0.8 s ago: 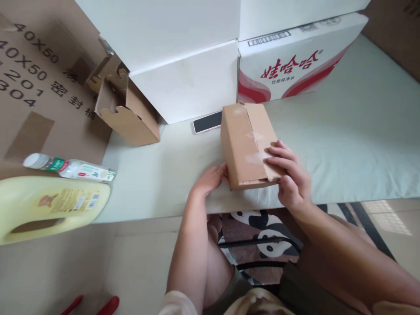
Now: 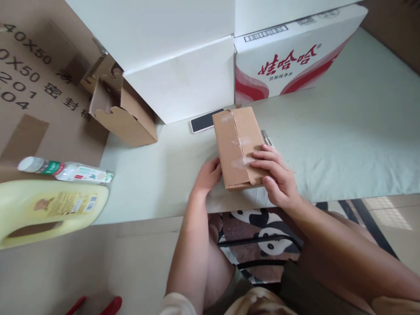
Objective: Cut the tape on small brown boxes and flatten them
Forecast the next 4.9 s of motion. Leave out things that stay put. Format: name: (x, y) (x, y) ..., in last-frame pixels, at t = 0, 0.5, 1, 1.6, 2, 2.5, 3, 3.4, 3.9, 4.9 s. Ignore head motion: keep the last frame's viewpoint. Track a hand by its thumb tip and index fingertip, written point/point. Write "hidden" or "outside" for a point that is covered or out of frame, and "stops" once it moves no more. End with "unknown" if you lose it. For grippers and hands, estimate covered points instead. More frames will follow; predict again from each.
small brown taped cardboard box: (239, 149) (241, 149) (242, 148) (235, 160) stops
white utility knife: (266, 138) (266, 138) (266, 138) (266, 138) (269, 150) (332, 141) (297, 213) (279, 222) (289, 219) (293, 225)
left hand: (225, 164)/(229, 167) (226, 165)/(229, 168) (226, 161)/(225, 160) (206, 158)/(212, 145) stops
right hand: (261, 177)/(249, 166) (264, 178)/(251, 165) (265, 177)/(251, 165) (274, 157)/(260, 152) (273, 161)/(269, 158) (295, 143)/(303, 133) (262, 192)/(254, 194) (256, 195)/(247, 198) (258, 193)/(250, 199) (260, 195)/(256, 202)

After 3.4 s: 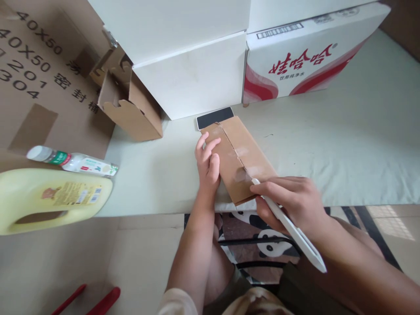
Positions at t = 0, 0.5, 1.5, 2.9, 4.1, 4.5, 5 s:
white utility knife: (289, 224) (300, 222) (303, 229) (295, 227) (298, 227) (294, 228) (290, 230)
right hand: (263, 195)/(254, 198) (266, 193)/(258, 199) (267, 195)/(264, 202) (265, 197)/(261, 202) (267, 197)/(262, 202) (265, 198)/(260, 202) (263, 199)/(258, 203)

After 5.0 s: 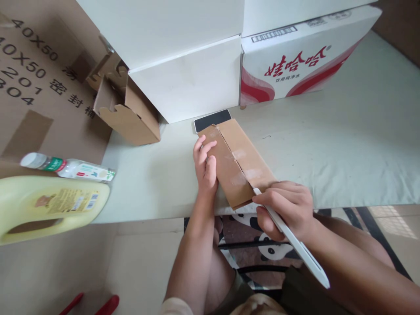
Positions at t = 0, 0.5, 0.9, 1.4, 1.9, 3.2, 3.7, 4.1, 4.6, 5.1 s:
small brown taped cardboard box: (235, 162) (235, 162) (235, 162) (235, 162) (235, 162) (236, 163) (235, 163) (222, 167) (240, 168) (245, 166)
white utility knife: (290, 236) (291, 236) (289, 235) (289, 234) (288, 234) hidden (286, 163) (287, 147) stops
left hand: (211, 156)/(215, 144) (211, 156)/(215, 144) (211, 155)/(215, 144) (211, 156)/(215, 144) (211, 155)/(215, 144) (208, 156)/(212, 145) (206, 156)/(210, 145) (189, 157)/(193, 147) (210, 164)/(205, 156) (209, 158)/(211, 164)
right hand: (262, 203)/(257, 208) (261, 203)/(257, 208) (262, 203)/(257, 208) (262, 204)/(257, 208) (262, 204)/(257, 208) (307, 210)/(300, 228) (279, 160)/(272, 150) (269, 164)/(262, 162) (269, 166)/(264, 171) (296, 215)/(270, 147)

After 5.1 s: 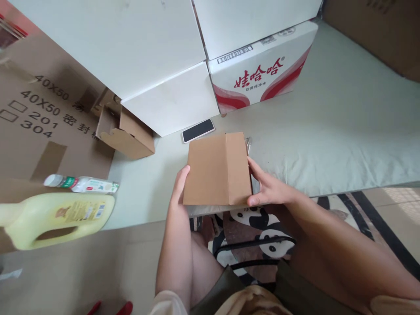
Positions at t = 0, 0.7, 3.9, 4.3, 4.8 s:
small brown taped cardboard box: (218, 169) (218, 156) (216, 150) (222, 150) (224, 150)
left hand: (190, 165)/(195, 170) (180, 163)/(182, 164) unknown
right hand: (249, 206)/(235, 151) (242, 172)/(242, 155) (265, 149)/(251, 152) (263, 150)/(250, 154) (260, 151)/(252, 155)

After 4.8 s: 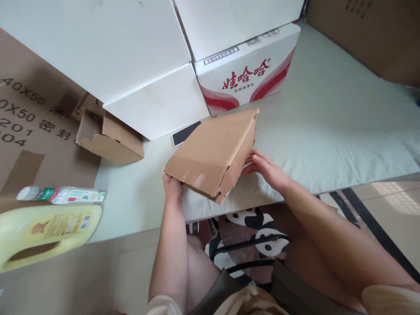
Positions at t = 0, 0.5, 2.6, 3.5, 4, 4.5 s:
small brown taped cardboard box: (213, 154) (220, 155) (228, 160) (239, 161) stops
left hand: (182, 166)/(180, 163) (190, 165)/(187, 161) (189, 168)/(188, 162) (196, 174)/(200, 164) stops
right hand: (249, 155)/(242, 158) (248, 155)/(245, 157) (262, 144)/(246, 148) (274, 143)/(258, 147) stops

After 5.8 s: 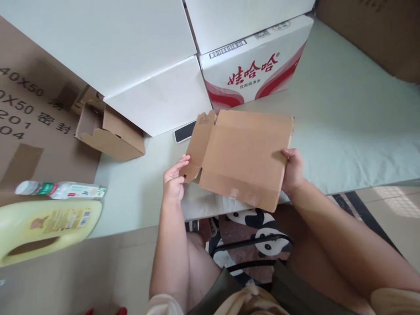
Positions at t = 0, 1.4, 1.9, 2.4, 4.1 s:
small brown taped cardboard box: (241, 157) (328, 148) (375, 22) (314, 62) (314, 62)
small brown cardboard box with open tabbed flaps: (111, 134) (111, 134) (111, 134) (111, 134) (195, 165)
left hand: (185, 179)/(188, 163) (186, 168)/(188, 175) (194, 167)/(195, 174) (189, 175)/(192, 182) (115, 199)/(143, 177)
right hand: (283, 147)/(261, 145) (355, 170)/(366, 171) (374, 80)/(343, 103) (288, 160)/(289, 152) unknown

